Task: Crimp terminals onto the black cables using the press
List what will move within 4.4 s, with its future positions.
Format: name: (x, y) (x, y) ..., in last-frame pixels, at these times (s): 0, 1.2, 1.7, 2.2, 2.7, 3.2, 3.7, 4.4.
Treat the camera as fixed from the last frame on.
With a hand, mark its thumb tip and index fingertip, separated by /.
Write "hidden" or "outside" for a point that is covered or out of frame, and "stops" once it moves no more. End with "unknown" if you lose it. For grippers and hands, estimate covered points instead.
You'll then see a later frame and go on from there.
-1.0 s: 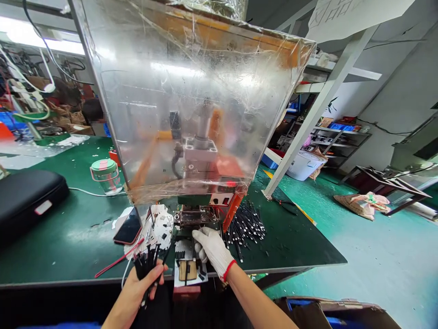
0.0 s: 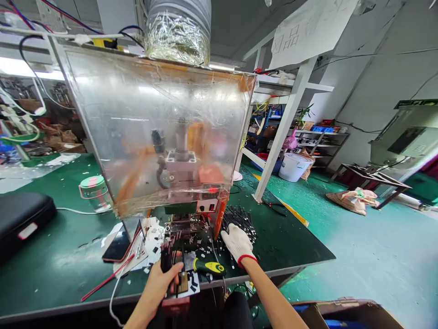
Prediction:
bundle of black cables: (169, 260) (133, 278) (146, 276) (161, 264) (174, 254) (136, 271) (130, 277) (156, 274)
single black cable: hidden (183, 260) (169, 265) hidden hidden hidden hidden hidden
single black cable: hidden hidden hidden hidden hidden (186, 265) (184, 259) (177, 271)
left hand: (184, 259)/(182, 258) (151, 270)/(153, 280) (163, 276)/(163, 281) unknown
right hand: (224, 231)/(225, 236) (181, 243)/(183, 251) (180, 247)/(182, 253) (235, 241)/(236, 244) (236, 247)/(234, 245) (183, 248)/(183, 258) (182, 242)/(181, 253) (183, 252)/(186, 261)

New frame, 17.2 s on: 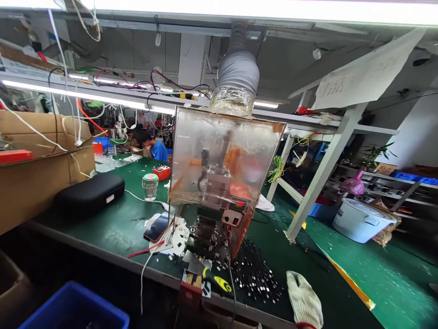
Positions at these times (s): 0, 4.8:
right hand: (291, 273)/(287, 275) (202, 246)/(201, 253)

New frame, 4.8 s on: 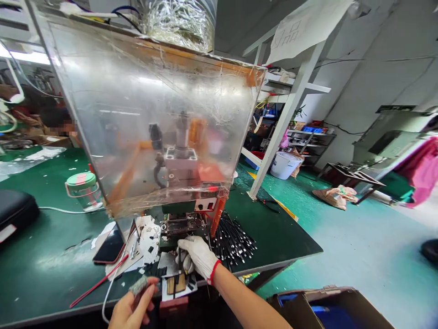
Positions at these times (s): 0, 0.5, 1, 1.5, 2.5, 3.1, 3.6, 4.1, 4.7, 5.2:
small bunch of black cables: hidden hidden hidden hidden (150, 301) (162, 279) (170, 265) (152, 277) (127, 294) (162, 302)
single black cable: hidden hidden (245, 209) (184, 259) (171, 293) hidden hidden hidden hidden hidden
single black cable: hidden hidden hidden hidden hidden hidden (249, 215) (185, 262) (180, 259) hidden
right hand: (178, 242)/(177, 251) (246, 228)/(243, 229) (247, 215)/(244, 217) (182, 245)/(182, 253) (183, 283)/(186, 281) (257, 229)/(253, 229) (253, 225)/(247, 221) (182, 249)/(183, 257) (178, 243)/(180, 251) (193, 318)/(196, 322)

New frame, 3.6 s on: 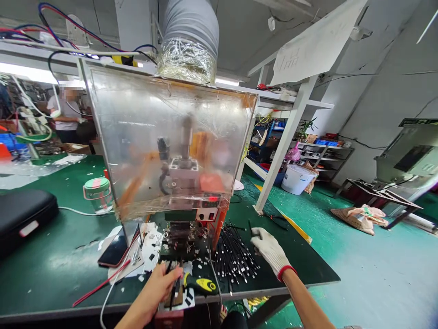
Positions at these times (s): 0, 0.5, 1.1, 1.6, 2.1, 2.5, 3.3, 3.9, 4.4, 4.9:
small bunch of black cables: (168, 272) (149, 283) (124, 297) (155, 308) (162, 285) (166, 273) (119, 296) (133, 291) hidden hidden
single black cable: (251, 228) (183, 272) (179, 268) hidden hidden hidden hidden hidden hidden hidden
single black cable: hidden hidden hidden hidden hidden (242, 225) (178, 267) (167, 280) hidden hidden
right hand: (255, 240)/(249, 235) (181, 259)/(182, 266) (178, 252)/(178, 261) outside (240, 237)/(240, 239) (247, 229)/(243, 229) (177, 250)/(180, 256) (176, 267)/(180, 277) (198, 315)/(205, 320) (236, 237)/(242, 243)

